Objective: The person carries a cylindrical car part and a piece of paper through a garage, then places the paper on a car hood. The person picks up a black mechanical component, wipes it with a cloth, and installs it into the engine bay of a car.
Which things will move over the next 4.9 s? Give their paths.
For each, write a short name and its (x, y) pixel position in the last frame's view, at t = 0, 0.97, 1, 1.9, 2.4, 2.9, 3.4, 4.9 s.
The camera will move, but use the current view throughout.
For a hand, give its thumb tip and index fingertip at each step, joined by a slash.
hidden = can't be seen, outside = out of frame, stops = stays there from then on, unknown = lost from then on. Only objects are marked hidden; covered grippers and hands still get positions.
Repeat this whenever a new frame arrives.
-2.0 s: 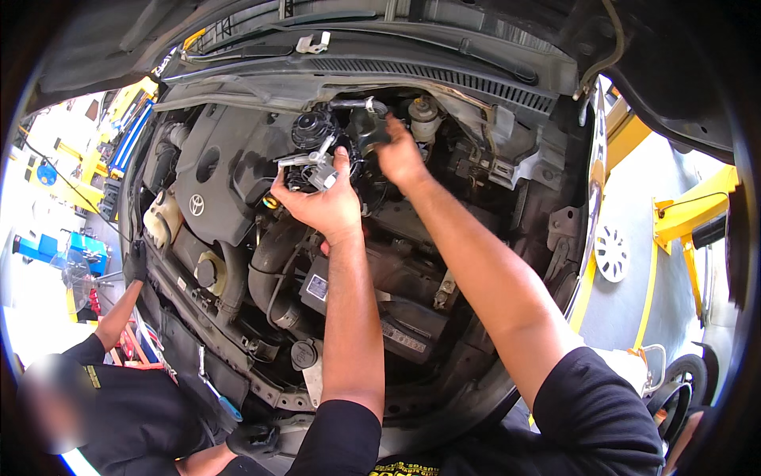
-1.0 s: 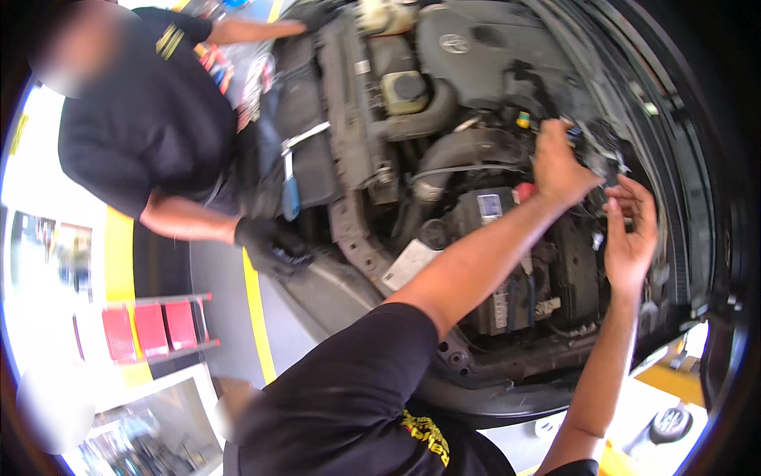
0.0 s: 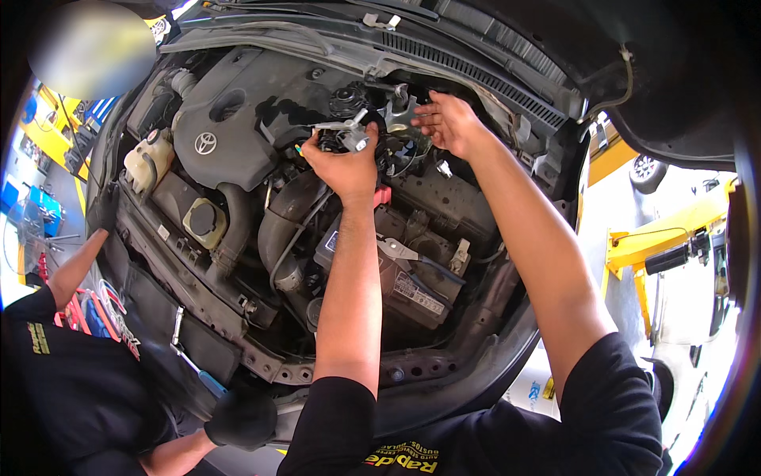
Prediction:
black cylindrical fuel filter assembly: (352, 121) (349, 127) (349, 127) (356, 130) (360, 127) (365, 122) (350, 128) (381, 107)
left hand: (374, 125)/(322, 131) (371, 135)/(323, 137) (372, 135)/(323, 138) (384, 140)/(326, 134) (387, 139)/(328, 133) (381, 133)/(332, 131) (376, 137)/(323, 135) (398, 114)/(346, 115)
right hand: (428, 93)/(413, 113) (391, 91)/(394, 102) (389, 91)/(394, 102) (393, 91)/(388, 83) (392, 75)/(395, 65) (458, 108)/(464, 105) (460, 102)/(462, 105) (447, 100)/(457, 103)

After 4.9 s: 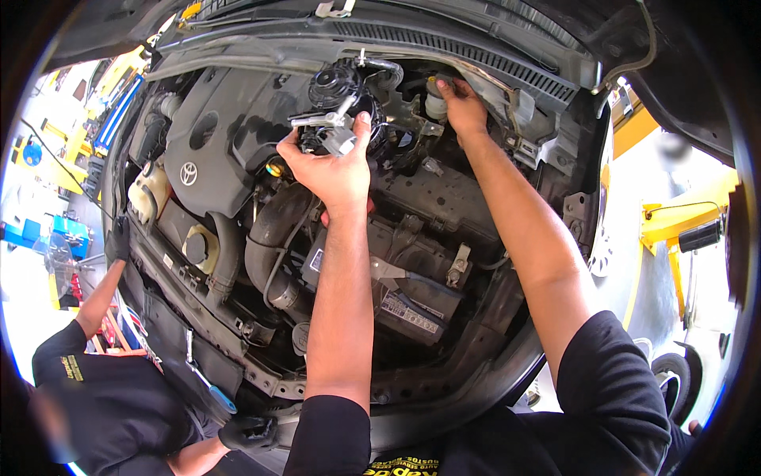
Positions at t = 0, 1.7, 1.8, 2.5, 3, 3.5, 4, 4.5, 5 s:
black cylindrical fuel filter assembly: (337, 112) (369, 111) (366, 111) (361, 116) (362, 116) (371, 119) (349, 115) (358, 119) (326, 125)
green and beige cloth rag: hidden hidden hidden hidden hidden (362, 172) (312, 165) (317, 152) (307, 190)
left hand: (357, 116)/(301, 129) (390, 130)/(335, 120) (391, 130)/(335, 121) (384, 132)/(334, 117) (381, 128)/(328, 117) (362, 122)/(320, 116) (287, 120)/(289, 127) (374, 162)/(328, 119) (315, 113)/(295, 105)
right hand: (431, 82)/(447, 81) (405, 139)/(394, 106) (404, 139)/(394, 107) (442, 135)/(444, 125) (426, 155)/(427, 154) (425, 152)/(430, 158) (416, 135)/(409, 123) (377, 140)/(374, 126) (395, 147)/(393, 144)

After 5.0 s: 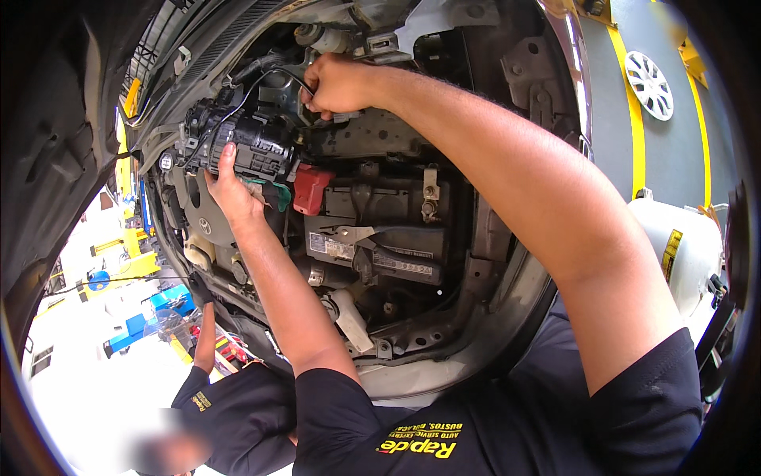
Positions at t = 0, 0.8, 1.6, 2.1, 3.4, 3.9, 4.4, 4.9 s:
black cylindrical fuel filter assembly: (240, 143) (242, 135) (265, 144) (266, 147) (253, 117) (254, 117) (251, 117) (261, 122)
green and beige cloth rag: (269, 193) (287, 181) (300, 215) (316, 240) (324, 200) (333, 206) (339, 201) (290, 197)
left hand: (224, 143)/(218, 138) (247, 126)/(226, 132) (289, 161)/(282, 169) (307, 209)/(307, 198) (289, 167)/(287, 160) (301, 171)/(293, 171) (306, 172)/(301, 171) (301, 167)/(263, 172)
right hand: (311, 110)/(310, 107) (295, 103)/(287, 99) (349, 204)/(355, 191) (341, 194)/(356, 168) (247, 112)/(258, 115) (248, 122)/(259, 115) (249, 127)/(258, 116) (256, 135)/(270, 114)

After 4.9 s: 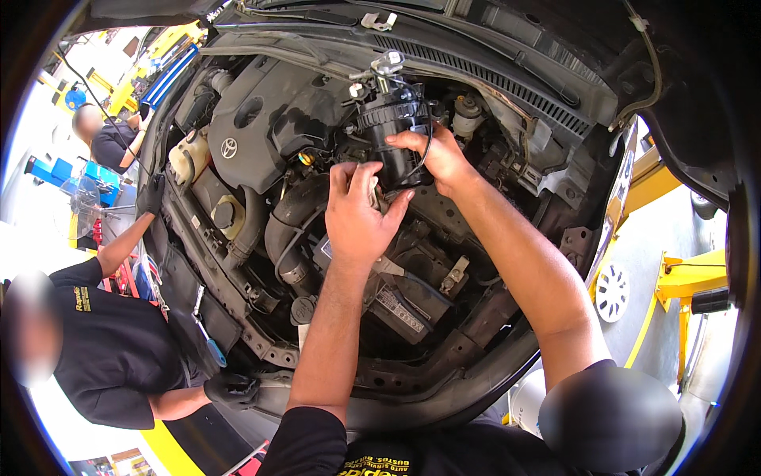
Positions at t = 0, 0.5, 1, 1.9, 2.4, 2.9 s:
green and beige cloth rag: (379, 202) (351, 191) hidden hidden (345, 190) (368, 230)
left hand: (405, 190)/(382, 168) (361, 126)/(360, 116) (361, 115)/(360, 111) (362, 116)/(370, 104) (362, 125)/(364, 118) (374, 176)/(370, 171)

